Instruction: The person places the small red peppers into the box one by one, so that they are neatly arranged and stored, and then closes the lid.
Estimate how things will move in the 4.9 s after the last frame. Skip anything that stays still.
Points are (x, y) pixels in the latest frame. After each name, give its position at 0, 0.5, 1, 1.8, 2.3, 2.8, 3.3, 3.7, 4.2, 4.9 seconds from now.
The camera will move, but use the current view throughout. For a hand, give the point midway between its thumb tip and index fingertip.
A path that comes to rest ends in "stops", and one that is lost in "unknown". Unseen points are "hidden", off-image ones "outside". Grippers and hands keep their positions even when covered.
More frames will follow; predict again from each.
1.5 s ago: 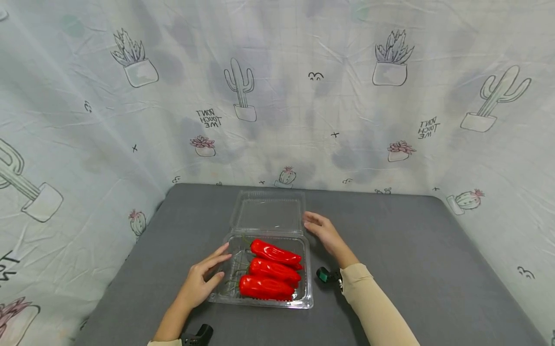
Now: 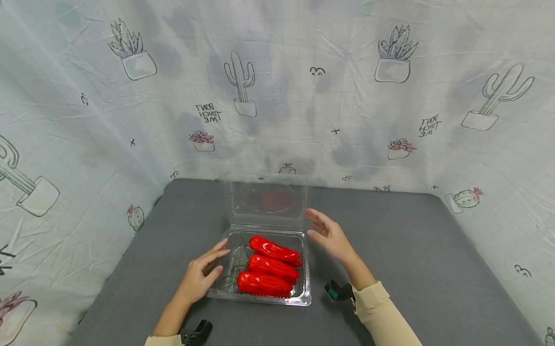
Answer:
clear plastic clamshell box with hinged lid: (265, 240) (263, 245) (261, 258) (261, 262) stops
left hand: (221, 261) (221, 261) (219, 258) (206, 248) (209, 251) (214, 260) (219, 263) (216, 262) (213, 273) (210, 286)
right hand: (304, 222) (305, 234) (306, 247) (308, 254) (304, 264) (299, 271) (299, 272) (300, 274) (302, 273) (302, 297)

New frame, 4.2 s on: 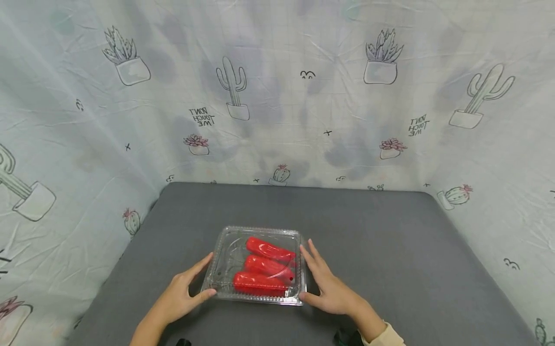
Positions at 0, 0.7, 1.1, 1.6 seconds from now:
left hand: (208, 273) (206, 287) (203, 296) (202, 296)
right hand: (296, 271) (297, 296) (296, 304) (295, 304)

